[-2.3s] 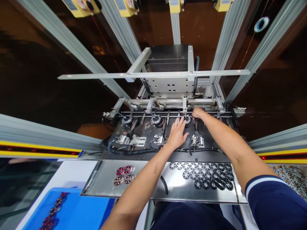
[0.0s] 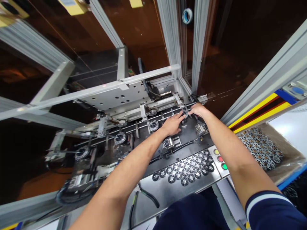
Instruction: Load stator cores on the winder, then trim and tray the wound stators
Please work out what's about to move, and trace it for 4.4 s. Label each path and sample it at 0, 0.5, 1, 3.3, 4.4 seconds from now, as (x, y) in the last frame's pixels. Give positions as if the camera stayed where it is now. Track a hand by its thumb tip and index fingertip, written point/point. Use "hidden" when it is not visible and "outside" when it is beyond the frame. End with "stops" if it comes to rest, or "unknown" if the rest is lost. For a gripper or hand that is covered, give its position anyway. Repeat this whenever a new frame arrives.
left hand: (179, 130)/(185, 116) (179, 130)/(185, 116) (178, 131)/(186, 117) (92, 227)/outside outside
right hand: (186, 111)/(188, 110) (186, 111)/(189, 111) (185, 106)/(187, 104) (219, 170)/(226, 165) outside

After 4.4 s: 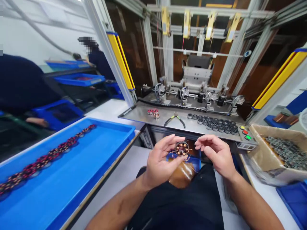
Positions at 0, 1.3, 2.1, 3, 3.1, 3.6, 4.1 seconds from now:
copper-wound stator: (182, 149) (176, 152) (179, 154) (180, 157) stops
left hand: (185, 156)/(174, 135) (175, 160)/(167, 138) (178, 163)/(177, 140) (180, 166)/(174, 141) (179, 164)/(174, 140) (186, 164)/(177, 148) (184, 165)/(175, 146)
right hand: (201, 145)/(196, 141) (183, 172)/(181, 173) (185, 152)/(189, 163) (184, 157)/(189, 162) (185, 157)/(188, 162) (186, 159)/(189, 164) (183, 157)/(187, 159)

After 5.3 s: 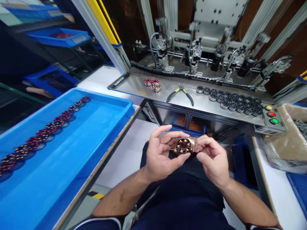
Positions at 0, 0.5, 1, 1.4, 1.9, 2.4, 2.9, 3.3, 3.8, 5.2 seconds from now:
copper-wound stator: (184, 147) (183, 150) (181, 149) (183, 150) (188, 155) (190, 153) (192, 148) (190, 142) (188, 149) (191, 155)
left hand: (190, 156)/(172, 129) (188, 159)/(174, 131) (185, 158)/(174, 130) (187, 159)/(176, 129) (191, 166)/(188, 134) (197, 164)/(174, 133) (188, 157)/(193, 142) (181, 150)/(191, 138) (169, 164)/(177, 135) (194, 170)/(192, 146)
right hand: (195, 153)/(198, 146) (195, 150)/(195, 156) (194, 153)/(192, 156) (195, 159)/(195, 152) (193, 164)/(190, 165) (201, 158)/(197, 158) (204, 150)/(201, 153) (202, 144)/(198, 149) (200, 147)/(198, 154) (196, 145)/(196, 155)

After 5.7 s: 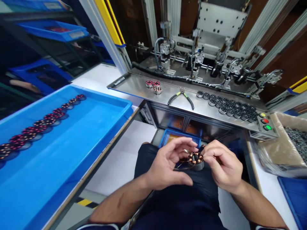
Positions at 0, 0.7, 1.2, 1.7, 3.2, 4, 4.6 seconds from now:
copper-wound stator: (196, 160) (197, 155) (187, 160) (184, 160) (192, 162) (193, 145) (192, 150)
left hand: (194, 184)/(192, 143) (193, 157)/(199, 156) (172, 195)/(182, 148) (173, 184)/(187, 157) (185, 147)/(210, 174) (194, 160)/(188, 145) (191, 167)/(187, 153)
right hand: (205, 156)/(204, 162) (203, 166)/(205, 153) (204, 160)/(198, 160) unknown

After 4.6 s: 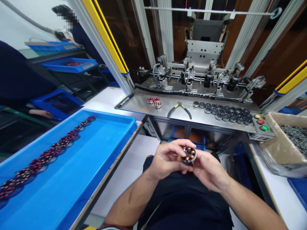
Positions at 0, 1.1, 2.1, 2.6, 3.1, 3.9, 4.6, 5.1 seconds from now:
copper-wound stator: (189, 155) (193, 159) (184, 171) (160, 163) (149, 155) (165, 149) (167, 154) (166, 157)
green and black cutting pliers: (180, 109) (180, 109) (180, 109) (180, 109) (180, 103) (195, 183) (187, 172) (187, 175)
left hand: (189, 171)/(184, 158) (195, 172)/(193, 152) (183, 177)/(190, 169) (163, 170)/(163, 158) (155, 163)/(148, 148) (170, 156)/(165, 143) (172, 160)/(169, 148) (167, 160)/(166, 153)
right hand: (200, 160)/(184, 161) (200, 164)/(198, 166) (205, 163)/(207, 161) (180, 143)/(184, 144) (188, 103)/(188, 103) (196, 203)/(188, 176) (191, 187)/(178, 165) (194, 190)/(179, 165)

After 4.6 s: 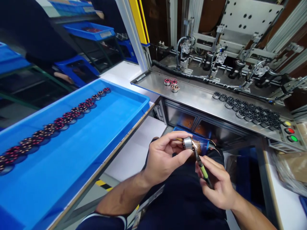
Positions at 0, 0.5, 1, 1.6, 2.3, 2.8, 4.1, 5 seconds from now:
copper-wound stator: (188, 144) (187, 148) (189, 147) (192, 155) (182, 141) (176, 125) (175, 135) (181, 159)
green and black cutting pliers: (202, 166) (202, 169) (202, 168) (203, 168) (205, 162) (192, 147) (204, 153) (227, 183)
left hand: (194, 152)/(190, 138) (187, 151)/(189, 143) (189, 154)/(191, 146) (191, 161)/(196, 154) (180, 149)/(183, 140) (175, 134)/(174, 123) (174, 143)/(173, 133) (173, 172)/(179, 129)
right hand: (202, 181)/(195, 157) (204, 185)/(197, 157) (204, 182)/(196, 158) (205, 183)/(199, 156) (211, 181)/(201, 149) (203, 176)/(187, 140) (205, 174)/(201, 146) (229, 203)/(219, 176)

